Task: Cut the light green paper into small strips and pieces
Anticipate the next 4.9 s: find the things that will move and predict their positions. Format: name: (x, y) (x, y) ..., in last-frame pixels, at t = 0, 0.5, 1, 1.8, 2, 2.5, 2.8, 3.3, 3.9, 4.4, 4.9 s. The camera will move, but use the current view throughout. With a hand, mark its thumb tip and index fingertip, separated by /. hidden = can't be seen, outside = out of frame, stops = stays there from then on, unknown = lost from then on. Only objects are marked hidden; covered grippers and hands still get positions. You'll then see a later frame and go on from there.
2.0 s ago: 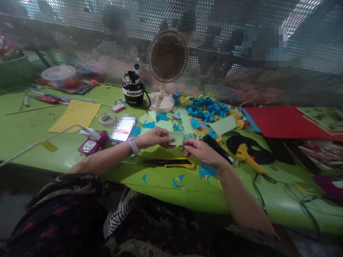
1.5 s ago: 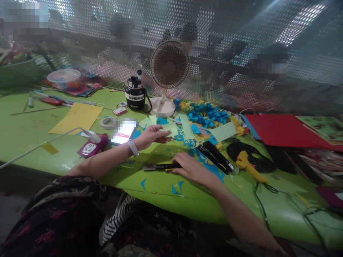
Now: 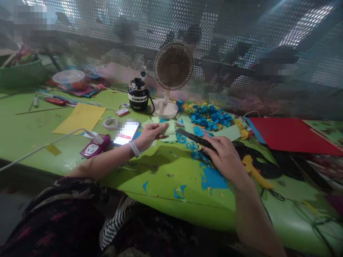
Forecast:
black and yellow utility knife: (197, 140) (197, 139) (197, 140) (190, 143) (190, 143) (187, 146) (182, 152) (173, 165) (178, 165) stops
small folded light green paper: (170, 128) (170, 129) (170, 129) (173, 135) (172, 134) (173, 134) (170, 130) (152, 137) hidden hidden hidden
light green paper strip: (188, 125) (188, 125) (188, 125) (188, 125) (188, 125) (188, 125) (188, 125) (188, 125) (188, 125) (188, 125) (180, 126)
left hand: (169, 124)/(161, 133) (170, 124)/(161, 133) (170, 125)/(161, 133) (174, 131)/(167, 138) (173, 129)/(166, 137) (174, 132)/(166, 140) (171, 125)/(166, 132) (154, 135)/(151, 135) (164, 138)/(157, 136) (171, 143)/(165, 145) (170, 144)/(165, 147)
right hand: (204, 147)/(200, 136) (206, 146)/(201, 135) (206, 147)/(201, 136) (198, 149)/(193, 139) (199, 149)/(194, 140) (195, 151)/(189, 142) (191, 155)/(185, 148) (180, 168)/(176, 163) (189, 131)/(190, 133) (187, 129)/(188, 128) (189, 128)/(193, 127)

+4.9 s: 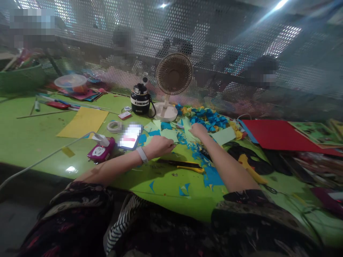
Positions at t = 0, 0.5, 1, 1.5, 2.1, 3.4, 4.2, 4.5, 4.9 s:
light green paper strip: (188, 128) (177, 142) (200, 145) (204, 147) (202, 151) (215, 141) (201, 134) (201, 135) (204, 133)
left hand: (173, 145)/(168, 148) (175, 133)/(174, 136) (182, 143)/(181, 146) (188, 157)/(187, 154) (191, 155)/(187, 157) (189, 155)/(183, 159) (185, 146)/(177, 150) (185, 148)/(178, 151) (184, 145)/(177, 148)
right hand: (189, 130)/(192, 130) (177, 152)/(174, 154) (183, 144)/(184, 146) (183, 145)/(186, 135) (186, 145)/(180, 140) (203, 135)/(199, 133) (182, 148)/(186, 153) (183, 150)/(186, 153) (187, 148)/(188, 151)

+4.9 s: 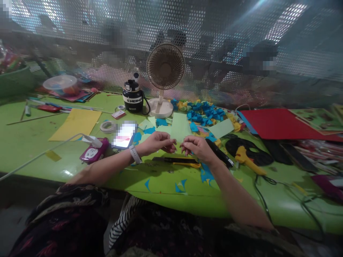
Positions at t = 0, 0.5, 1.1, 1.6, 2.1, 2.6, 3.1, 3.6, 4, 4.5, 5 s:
black and yellow utility knife: (178, 161) (178, 161) (178, 161) (173, 159) (190, 132) (190, 134) (188, 138) (186, 140) (184, 143) (172, 159) (172, 160)
light green paper strip: (179, 128) (175, 130) (173, 136) (165, 126) (159, 117) (159, 118) (164, 124) (165, 127) (165, 127) (166, 130) (171, 139)
left hand: (178, 141)/(171, 145) (178, 146)/(175, 148) (174, 137)/(168, 141) (167, 126)/(160, 131) (161, 118)/(157, 122) (161, 119)/(155, 125) (165, 124)/(162, 128) (167, 126)/(163, 131) (167, 126)/(163, 132) (170, 130)/(164, 133) unknown
right hand: (181, 144)/(183, 146) (177, 143)/(182, 149) (176, 147)/(182, 151) (176, 164)/(178, 159) (190, 139)/(190, 133) (192, 138)/(188, 129) (190, 142)/(183, 133) (189, 143)/(182, 136) (185, 145)/(179, 138) (175, 162)/(168, 156) (173, 145)/(179, 151)

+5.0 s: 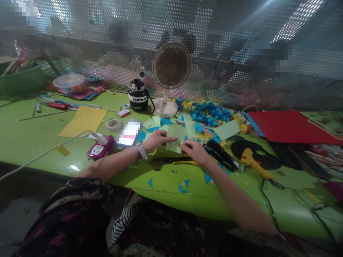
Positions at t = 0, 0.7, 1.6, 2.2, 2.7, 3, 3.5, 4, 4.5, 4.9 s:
light green paper strip: (176, 138) (173, 137) (179, 143) (178, 143) (178, 143) (179, 143) (182, 143) (179, 138) (178, 137) (175, 140)
right hand: (177, 145)/(183, 151) (181, 146)/(175, 142) (184, 140)/(185, 141) (183, 141)/(185, 139) (183, 140)/(183, 143) (183, 140)/(184, 143) (185, 139)/(186, 142) (179, 144)/(184, 148) (181, 145)/(183, 146) (179, 147)/(181, 149)

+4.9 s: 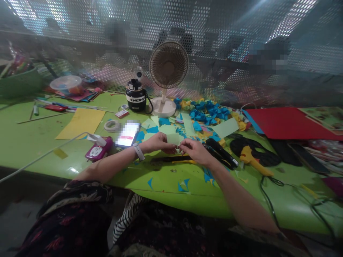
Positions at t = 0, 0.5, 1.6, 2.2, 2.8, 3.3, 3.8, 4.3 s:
black and yellow utility knife: (175, 159) (175, 159) (178, 154) (183, 142) (197, 131) (195, 136) (193, 138) (192, 140)
light green paper strip: (174, 139) (175, 133) (171, 127) (169, 124) (170, 125) (172, 127) (172, 130) (173, 133)
left hand: (179, 148)/(176, 150) (175, 141)/(172, 142) (172, 127)/(165, 132) (169, 123)/(162, 128) (169, 123)/(163, 128) (171, 125)/(166, 131) (172, 127)/(168, 134) (173, 129)/(170, 136)
right hand: (177, 146)/(180, 148) (183, 141)/(186, 143) (178, 159)/(178, 156) (191, 149)/(188, 144) (203, 139)/(200, 131) (201, 141)/(196, 134) (198, 143)/(191, 135) (198, 145)/(190, 138)

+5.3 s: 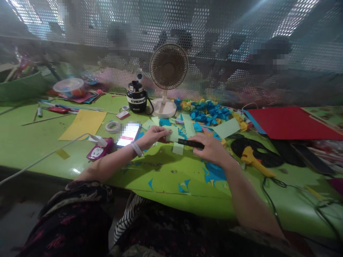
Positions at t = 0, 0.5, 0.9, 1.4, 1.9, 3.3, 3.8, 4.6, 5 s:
black and yellow utility knife: (190, 143) (190, 142) (188, 142) (173, 166) (176, 164) stops
light green paper strip: (172, 134) (172, 133) (172, 132) (157, 133) (150, 141) stops
short light green paper strip: (178, 148) (178, 148) (178, 148) (178, 148) (179, 145) (179, 139) (180, 140) (183, 145) (183, 145)
left hand: (173, 131)/(169, 137) (173, 130)/(169, 136) (173, 129)/(167, 136) (160, 132)/(153, 134) (153, 138)/(145, 137) (178, 136)/(175, 139) (181, 145)/(177, 143) (182, 146)/(180, 146) (182, 146)/(180, 147)
right hand: (195, 148)/(187, 142) (196, 146)/(189, 140) (195, 147)/(187, 140) (184, 168)/(178, 166) (179, 154)/(179, 148) (180, 144)/(179, 145) (181, 140)/(185, 141) (184, 139)/(188, 133) (183, 139)/(188, 133)

